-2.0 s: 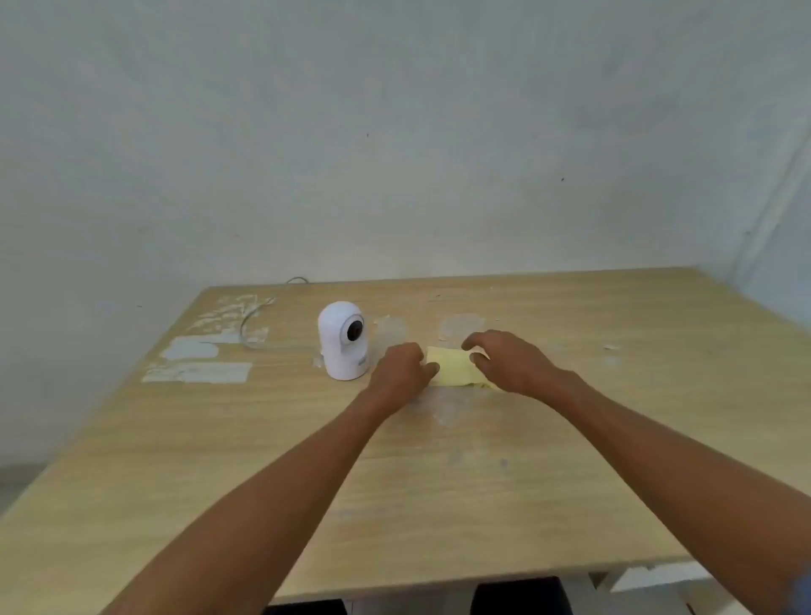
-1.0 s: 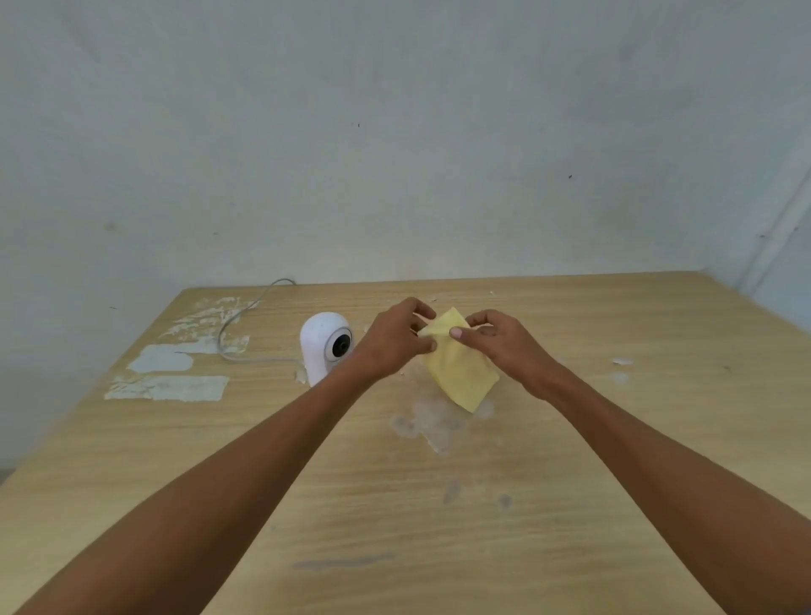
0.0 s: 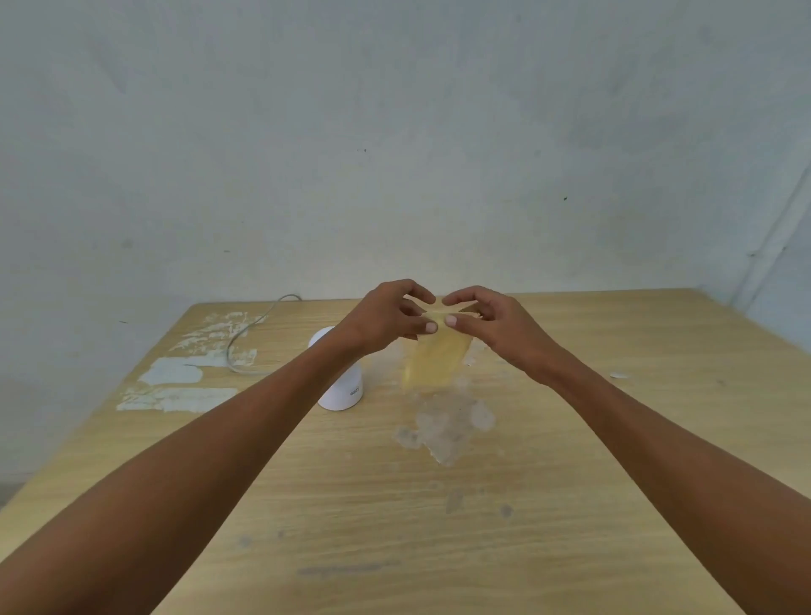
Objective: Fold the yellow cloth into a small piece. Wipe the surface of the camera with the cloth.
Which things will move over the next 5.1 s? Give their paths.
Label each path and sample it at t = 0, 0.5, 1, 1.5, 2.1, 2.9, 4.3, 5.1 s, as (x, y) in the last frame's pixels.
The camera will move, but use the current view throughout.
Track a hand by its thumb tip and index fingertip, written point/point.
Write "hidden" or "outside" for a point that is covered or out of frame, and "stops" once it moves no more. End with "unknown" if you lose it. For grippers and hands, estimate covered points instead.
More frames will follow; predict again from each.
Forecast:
yellow cloth: (437, 347) (445, 351) (437, 354) (438, 359) (427, 346) (439, 360) (372, 366) (369, 341)
left hand: (435, 326)/(430, 303) (417, 309)/(425, 305) (422, 316)/(421, 306) (424, 314)/(422, 304) (428, 303)/(430, 290) (430, 349)/(431, 310) (321, 375)/(325, 363) (323, 367)/(301, 336)
right hand: (449, 317)/(446, 307) (447, 311)/(447, 315) (446, 312)/(446, 317) (440, 310)/(444, 314) (435, 331)/(436, 316) (451, 332)/(448, 319) (388, 344)/(386, 347) (375, 330)/(369, 324)

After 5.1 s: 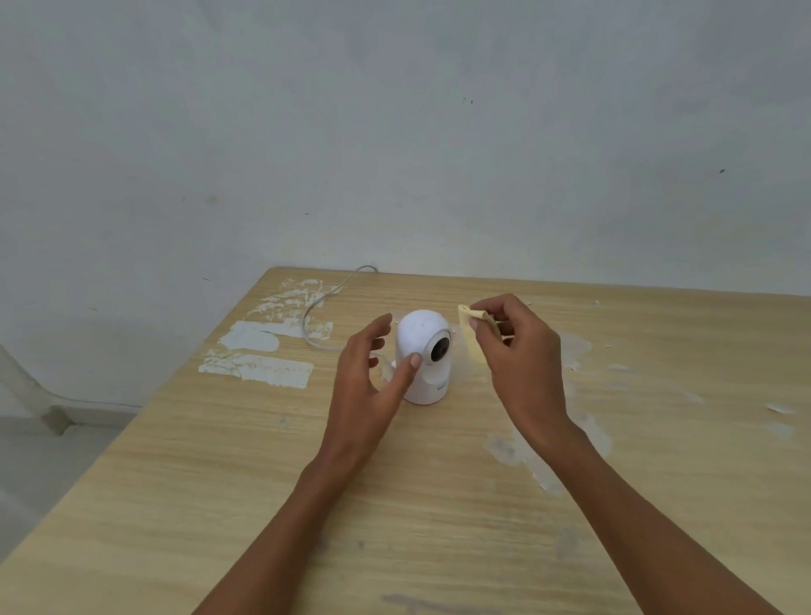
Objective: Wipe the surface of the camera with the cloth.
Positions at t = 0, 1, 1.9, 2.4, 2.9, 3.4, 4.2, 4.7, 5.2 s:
yellow cloth: (471, 334) (426, 331) (426, 342) (419, 311) (435, 318) (449, 327) (446, 330) (443, 339) (434, 337)
left hand: (414, 357)/(390, 318) (416, 360)/(406, 323) (424, 368)/(413, 323) (429, 368)/(409, 320) (428, 369)/(411, 327) stops
right hand: (480, 321)/(473, 313) (446, 348)/(433, 333) (438, 363)/(428, 352) (441, 301)/(413, 305) (464, 351)/(438, 314) (465, 344)/(449, 326) (464, 351)/(451, 331) (461, 361)/(447, 340) (452, 359)/(437, 341)

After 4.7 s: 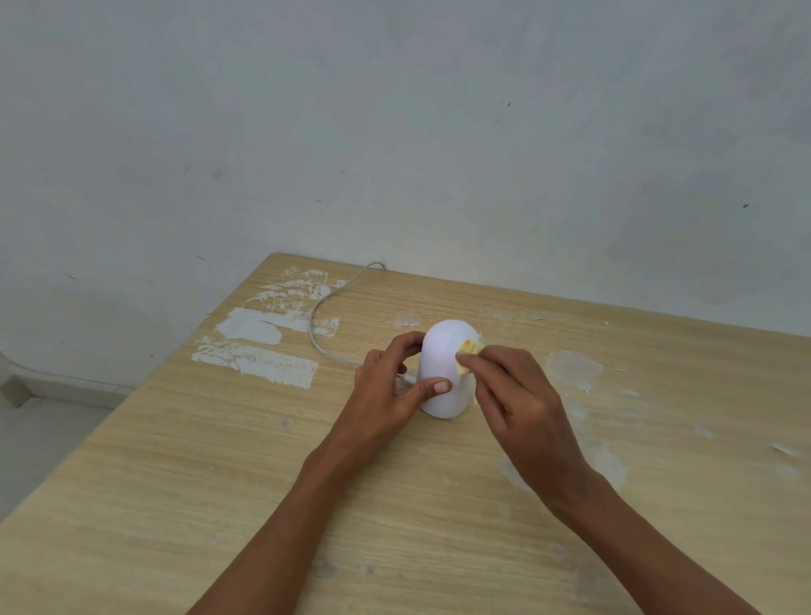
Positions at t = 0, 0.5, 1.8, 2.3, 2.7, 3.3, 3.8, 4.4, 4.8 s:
yellow cloth: (468, 351) (460, 350) (458, 374) (428, 336) (439, 386) (427, 384) (424, 337) (417, 392) (409, 367)
white security camera: (447, 368) (447, 367) (448, 384) (450, 370) (450, 370) (445, 369) (441, 370) stops
left hand: (449, 382)/(433, 336) (449, 381)/(434, 336) (446, 357)/(452, 328) (425, 349)/(423, 318) (444, 383)/(444, 379) (424, 388)/(420, 392) (416, 355)/(419, 352) (410, 391)/(413, 391) (407, 376)/(415, 375)
right hand: (486, 377)/(472, 354) (477, 375)/(462, 353) (463, 340)/(469, 317) (483, 346)/(460, 319) (484, 347)/(462, 320) (453, 350)/(456, 321) (440, 347)/(449, 326) (429, 340)/(444, 324) (430, 343)/(445, 325)

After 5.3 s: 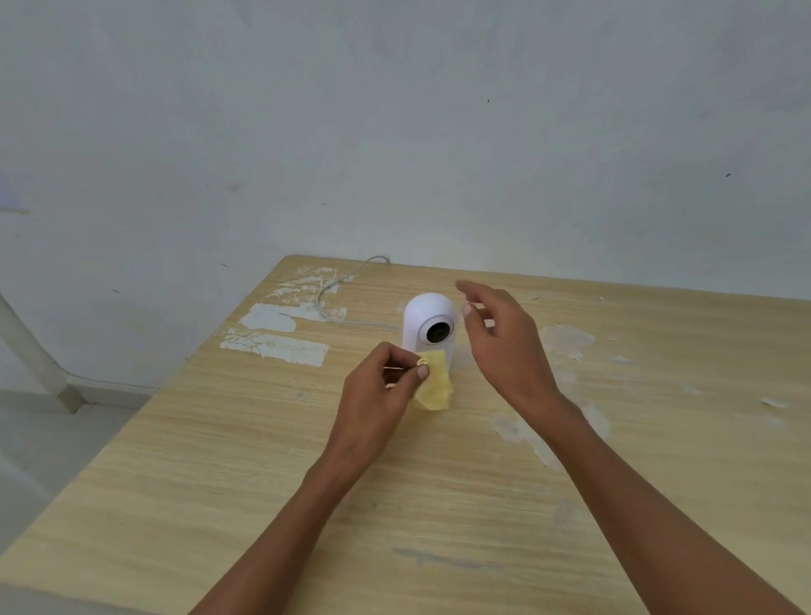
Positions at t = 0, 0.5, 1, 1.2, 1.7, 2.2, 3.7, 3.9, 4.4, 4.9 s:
yellow cloth: (432, 380) (454, 387) (415, 380) (411, 377) (415, 379) (446, 367) (423, 344) (449, 352) (443, 355) (421, 341)
left hand: (421, 369)/(417, 371) (389, 345)/(396, 332) (408, 355)/(410, 306) (404, 354)/(408, 306) (407, 356)/(409, 306) (420, 350)/(411, 305) stops
right hand: (471, 304)/(457, 284) (463, 368)/(471, 360) (422, 357)/(415, 351) (418, 358)/(412, 351) (419, 360)/(413, 354) (458, 340)/(455, 336) (431, 354)/(424, 347) (462, 347)/(453, 338) (454, 353)/(445, 346) (431, 349)/(422, 339)

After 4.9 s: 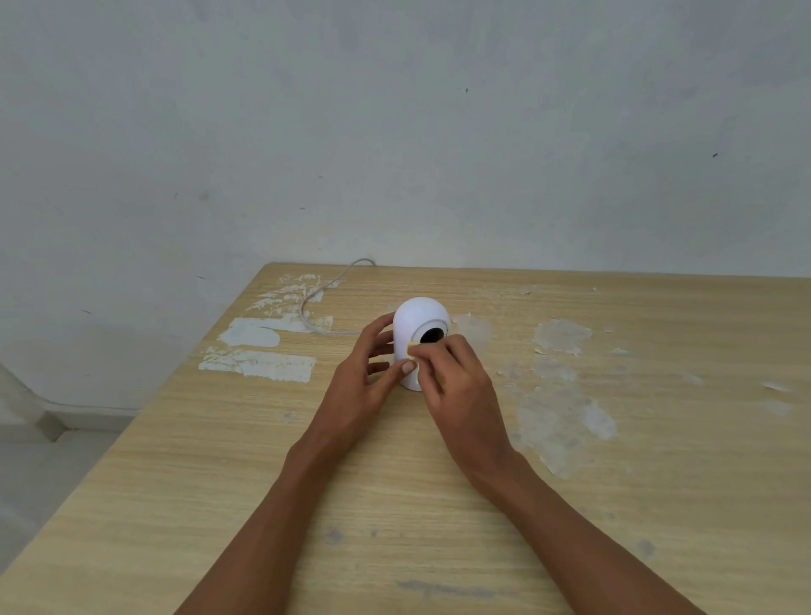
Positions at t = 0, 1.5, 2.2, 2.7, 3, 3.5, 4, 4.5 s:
yellow cloth: (413, 350) (417, 339) (421, 355) (439, 360) (454, 386) (451, 360) (449, 368) (449, 369)
left hand: (408, 360)/(398, 312) (409, 358)/(398, 312) (411, 359)/(398, 313) (410, 360)/(399, 313) (416, 359)/(395, 287) (413, 358)/(408, 294) (400, 353)/(399, 290) (396, 350)/(402, 291)
right hand: (425, 359)/(414, 347) (425, 353)/(417, 339) (436, 362)/(426, 353) (453, 337)/(446, 327) (465, 352)/(456, 344) (458, 361)/(440, 327) (456, 359)/(445, 332) (460, 361)/(435, 353)

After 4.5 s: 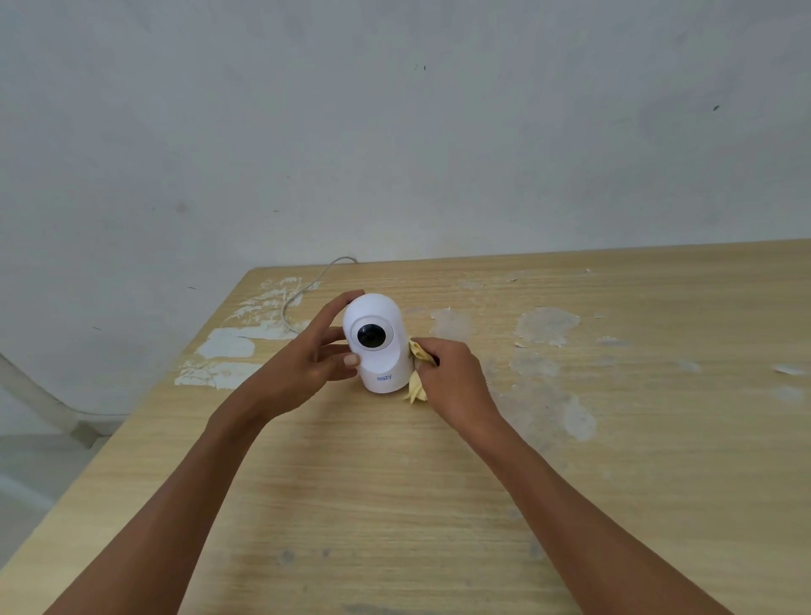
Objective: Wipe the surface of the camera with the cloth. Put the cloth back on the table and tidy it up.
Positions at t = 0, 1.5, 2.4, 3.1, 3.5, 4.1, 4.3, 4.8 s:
yellow cloth: (418, 372) (374, 312) (375, 300) (403, 332) (417, 385) (418, 394) (439, 403) (528, 399)
left hand: (358, 356)/(361, 295) (366, 360)/(365, 294) (366, 361)/(366, 297) (365, 361)/(365, 296) (369, 360)/(366, 295) (365, 374)/(371, 354) (420, 391)/(433, 387) (502, 401)/(498, 395)
right hand: (429, 363)/(404, 355) (378, 308)/(377, 311) (381, 303)/(381, 307) (396, 305)/(394, 309) (417, 351)/(411, 355) (453, 335)/(419, 358) (450, 370)/(432, 368) (551, 383)/(546, 381)

